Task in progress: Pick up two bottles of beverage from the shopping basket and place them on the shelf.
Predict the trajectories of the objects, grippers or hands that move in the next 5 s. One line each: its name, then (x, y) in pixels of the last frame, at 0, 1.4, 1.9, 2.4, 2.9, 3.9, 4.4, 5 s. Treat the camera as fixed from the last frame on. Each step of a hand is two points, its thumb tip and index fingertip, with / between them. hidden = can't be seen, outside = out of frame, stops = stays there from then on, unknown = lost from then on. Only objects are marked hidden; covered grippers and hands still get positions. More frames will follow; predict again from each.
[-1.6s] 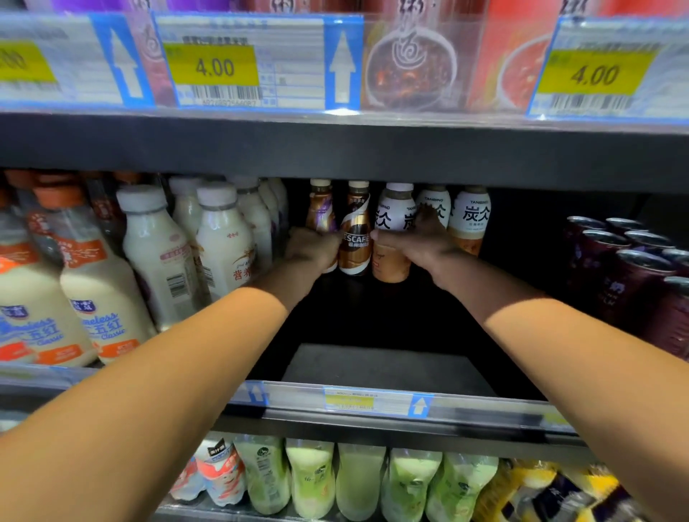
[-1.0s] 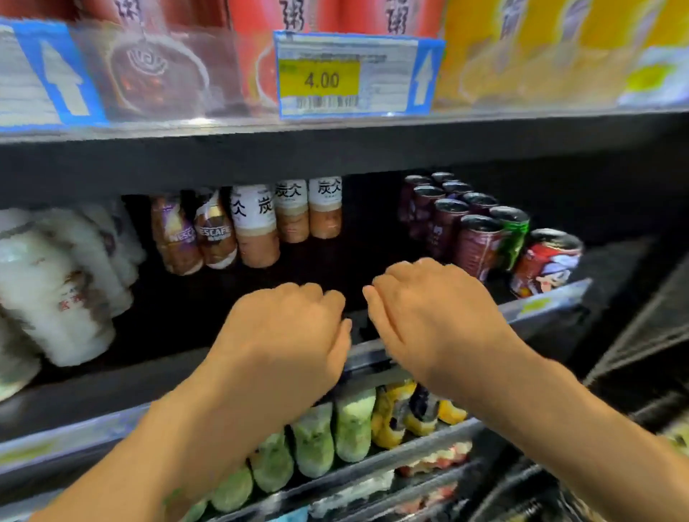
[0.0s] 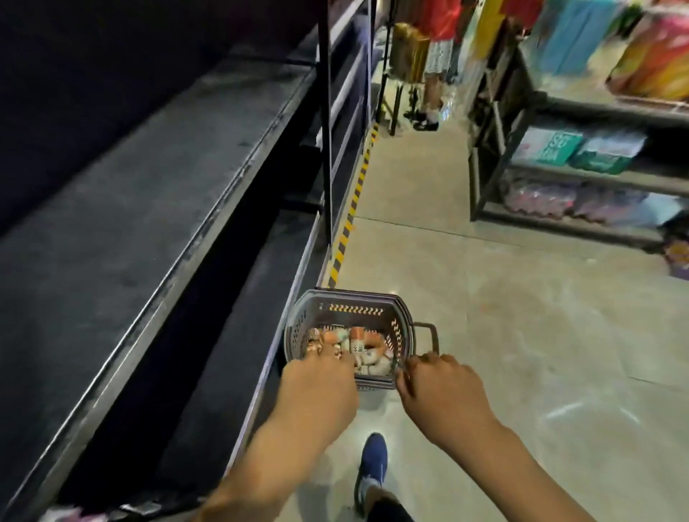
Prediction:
white and orange latte bottle: hidden (344, 333) (338, 335) (338, 312) (333, 278) outside hidden hidden
white and orange latte bottle: hidden (356, 338) (358, 332) (362, 315) (367, 262) (96, 348) hidden hidden
left hand: (349, 370)/(347, 357) (342, 340)/(338, 327) (342, 341)/(332, 329) (345, 321)/(328, 311) (353, 274)/(335, 280) (14, 412)/outside unknown
right hand: (395, 364)/(405, 367) (349, 326)/(364, 331) (351, 329)/(362, 335) (360, 314)/(362, 326) (352, 269)/(364, 271) (72, 410)/(76, 317) unknown

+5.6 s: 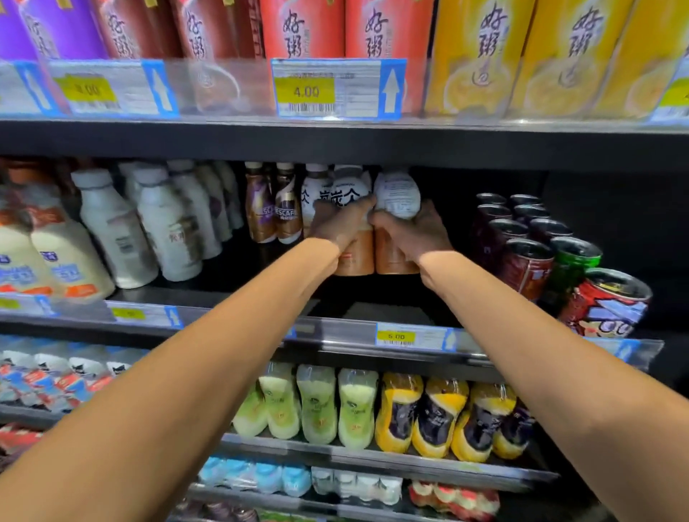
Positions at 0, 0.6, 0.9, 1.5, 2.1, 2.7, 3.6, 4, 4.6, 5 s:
white and orange latte bottle: (351, 221) (354, 214) (354, 213) (353, 205) stops
white and orange latte bottle: (396, 221) (394, 215) (393, 214) (390, 206) stops
left hand: (373, 191)/(339, 206) (378, 207)/(344, 206) (382, 226)/(345, 220) (364, 220)/(344, 215) (366, 219)/(352, 233) outside outside outside outside outside
right hand: (366, 209)/(398, 206) (365, 225)/(399, 212) (364, 229)/(399, 216) (362, 228)/(395, 216) (384, 229)/(402, 231) outside outside outside outside outside

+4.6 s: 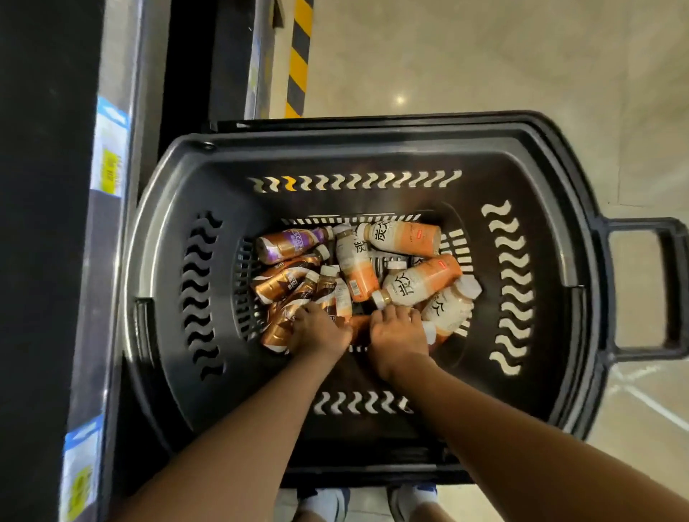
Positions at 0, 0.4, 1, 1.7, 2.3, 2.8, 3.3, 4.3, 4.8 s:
white and orange latte bottle: (390, 329) (391, 327) (434, 310) hidden hidden hidden hidden hidden hidden
left hand: (348, 324)/(311, 305) (346, 303)/(323, 300) (359, 322)/(328, 328) unknown
right hand: (375, 341)/(381, 313) (369, 323)/(374, 306) (378, 299)/(431, 249) unknown

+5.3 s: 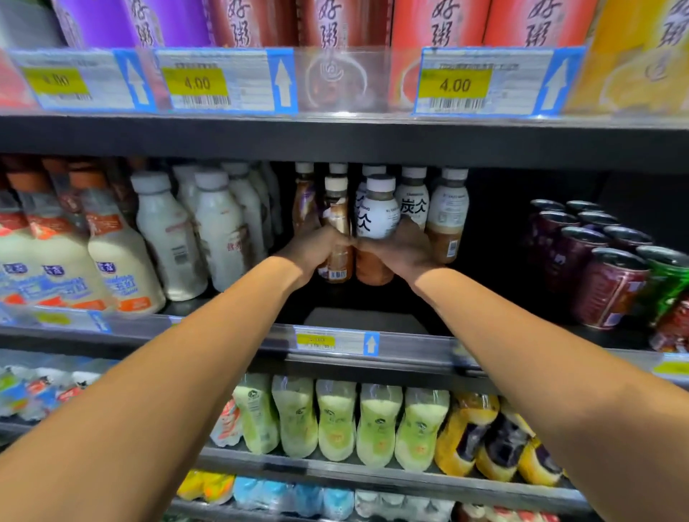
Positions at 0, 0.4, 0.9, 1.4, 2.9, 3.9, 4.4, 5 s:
left hand: (358, 247)/(345, 218) (353, 241)/(344, 220) (348, 234)/(338, 216) (346, 232)/(335, 217) outside outside outside outside
right hand: (340, 239)/(372, 224) (349, 237)/(386, 226) (348, 244)/(378, 229) (346, 242)/(380, 228) outside outside outside outside

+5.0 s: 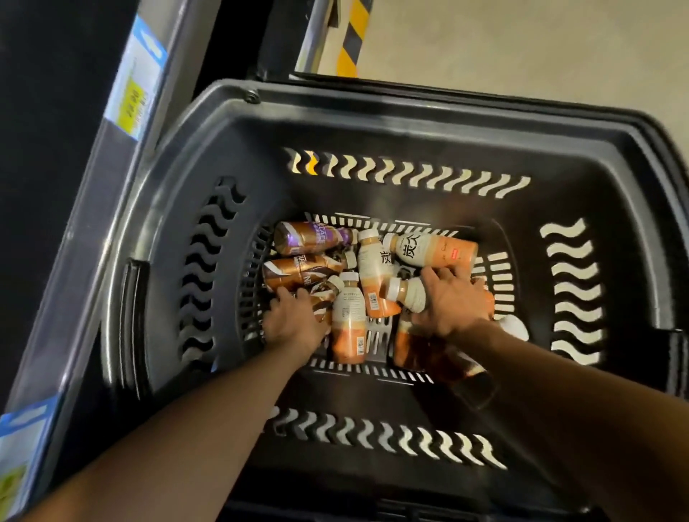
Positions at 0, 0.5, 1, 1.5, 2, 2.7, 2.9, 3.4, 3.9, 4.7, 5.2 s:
brown Nescafe coffee bottle: (307, 307) (440, 281) hidden hidden hidden hidden hidden hidden hidden hidden hidden
white and orange latte bottle: (439, 297) (627, 294) hidden hidden hidden hidden hidden hidden hidden hidden hidden
left hand: (329, 321)/(306, 301) (472, 279)/(424, 258) unknown
right hand: (407, 319)/(422, 281) (535, 243)/(550, 254) unknown

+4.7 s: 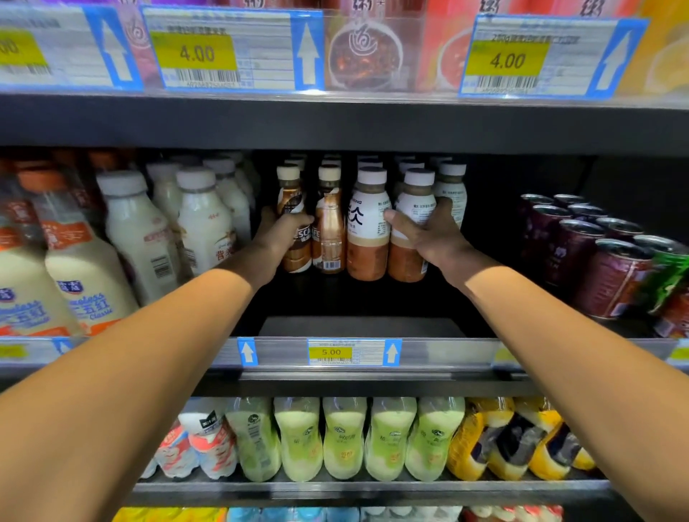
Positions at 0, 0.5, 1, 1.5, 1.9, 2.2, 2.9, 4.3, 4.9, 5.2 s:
left hand: (315, 216)/(296, 211) (313, 209)/(284, 210) (437, 295)/(412, 298) outside outside outside outside outside outside outside
right hand: (380, 207)/(418, 200) (380, 219)/(426, 209) (448, 280)/(464, 313) outside outside outside outside outside outside outside

